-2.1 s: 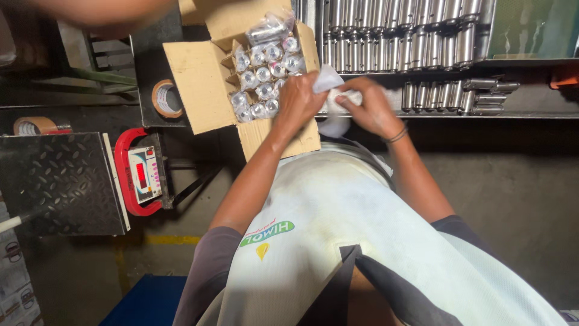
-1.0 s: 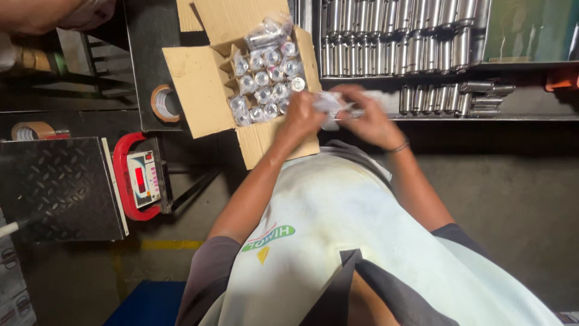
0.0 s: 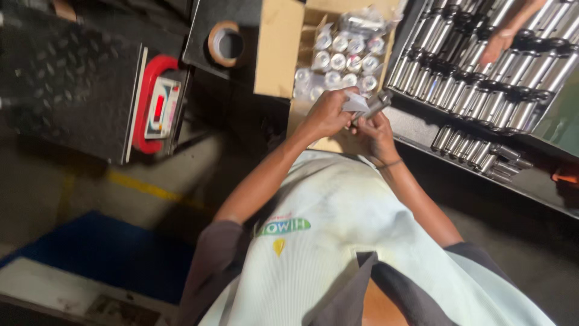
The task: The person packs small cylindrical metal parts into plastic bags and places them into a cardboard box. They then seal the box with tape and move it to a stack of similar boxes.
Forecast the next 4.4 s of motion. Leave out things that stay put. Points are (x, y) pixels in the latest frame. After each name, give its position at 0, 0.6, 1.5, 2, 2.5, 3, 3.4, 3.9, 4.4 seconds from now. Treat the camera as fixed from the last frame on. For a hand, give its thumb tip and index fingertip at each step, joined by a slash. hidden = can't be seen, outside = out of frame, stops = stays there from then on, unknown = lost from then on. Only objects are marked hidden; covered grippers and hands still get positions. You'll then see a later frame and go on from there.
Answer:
shiny metal cylinder: (375, 106) (353, 100) (318, 62) stops
small bunch of clear plastic bags: (353, 101) (336, 112) (288, 102) (322, 106) (368, 131) (353, 101) (363, 103) (338, 108) (345, 112)
clear plastic bag: (351, 94) (323, 85) (318, 61) hidden hidden hidden hidden hidden hidden
clear plastic bag: hidden hidden hidden (371, 96) (376, 138) (373, 102) (382, 104) (365, 110) (373, 109)
left hand: (349, 111)/(359, 103) (335, 119)/(347, 105) (287, 95)/(288, 86) (325, 97)/(332, 90) (376, 108)/(371, 100) (359, 101)/(348, 104) (371, 104)/(358, 104) (348, 108)/(335, 107) (356, 111)/(344, 111)
right hand: (358, 117)/(360, 96) (350, 110)/(355, 88) (315, 74)/(320, 67) (381, 91)/(376, 98) (377, 128)/(382, 103) (460, 112)/(477, 115) (422, 123)/(413, 130) (359, 132)/(369, 120) (487, 171)/(477, 177)

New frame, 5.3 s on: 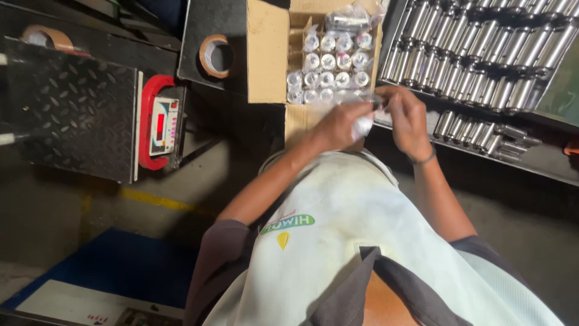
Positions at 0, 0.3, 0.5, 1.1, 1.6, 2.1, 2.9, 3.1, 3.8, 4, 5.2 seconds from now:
shiny metal cylinder: (373, 102) (345, 114) (351, 101) (303, 58) (298, 61) stops
shiny metal cylinder: hidden hidden hidden hidden hidden hidden (355, 93) (345, 86) (297, 44) stops
metal cylinder wrapped in plastic: (347, 22) (347, 22) (347, 22) (347, 22) (347, 22) (347, 22) (347, 22) (347, 22) (347, 22) (341, 20) (303, 18)
small bunch of clear plastic bags: (362, 127) (349, 139) (337, 124) (261, 114) (270, 99) (341, 120) (336, 74) (338, 85) hidden hidden hidden
clear plastic bag: (348, 101) (321, 127) (333, 108) (285, 54) (296, 61) hidden hidden hidden hidden hidden hidden
left hand: (364, 121)/(366, 110) (351, 128)/(349, 122) (348, 123)/(354, 116) (268, 93)/(267, 97) (276, 91)/(274, 81) (342, 94)/(337, 111) (340, 87)/(338, 89) (333, 85)/(335, 92) (288, 91)/(292, 99) (318, 57)/(322, 59) (301, 71)/(282, 36)
right hand: (389, 98)/(380, 93) (342, 125)/(336, 105) (350, 110)/(348, 99) (296, 65)/(296, 58) (283, 72)/(284, 58) (345, 114)/(347, 91) (365, 111)/(372, 107) (349, 93)/(343, 83) (296, 40)/(298, 28) (337, 23)/(345, 3) (358, 58)/(363, 36)

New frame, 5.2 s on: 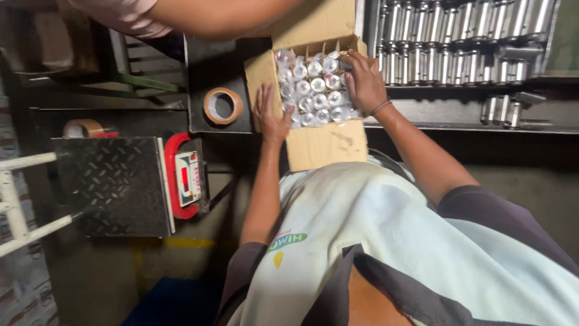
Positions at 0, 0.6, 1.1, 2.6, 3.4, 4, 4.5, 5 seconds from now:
stack of white plastic bags: hidden hidden hidden (45, 20) (195, 152) (312, 190) (330, 175) (333, 113)
left hand: (297, 98)/(271, 74) (300, 98)/(279, 74) (275, 137)/(268, 130) (45, 20)/(37, 23) (196, 159)/(191, 149) (292, 205)/(294, 166) (305, 169)/(314, 143) (333, 99)/(340, 82)
right hand: (346, 72)/(345, 53) (335, 67)/(348, 45) (330, 44)/(345, 37) (360, 70)/(374, 53) (190, 127)/(181, 122) (348, 188)/(331, 155) (364, 180)/(352, 163) (353, 158)/(342, 139)

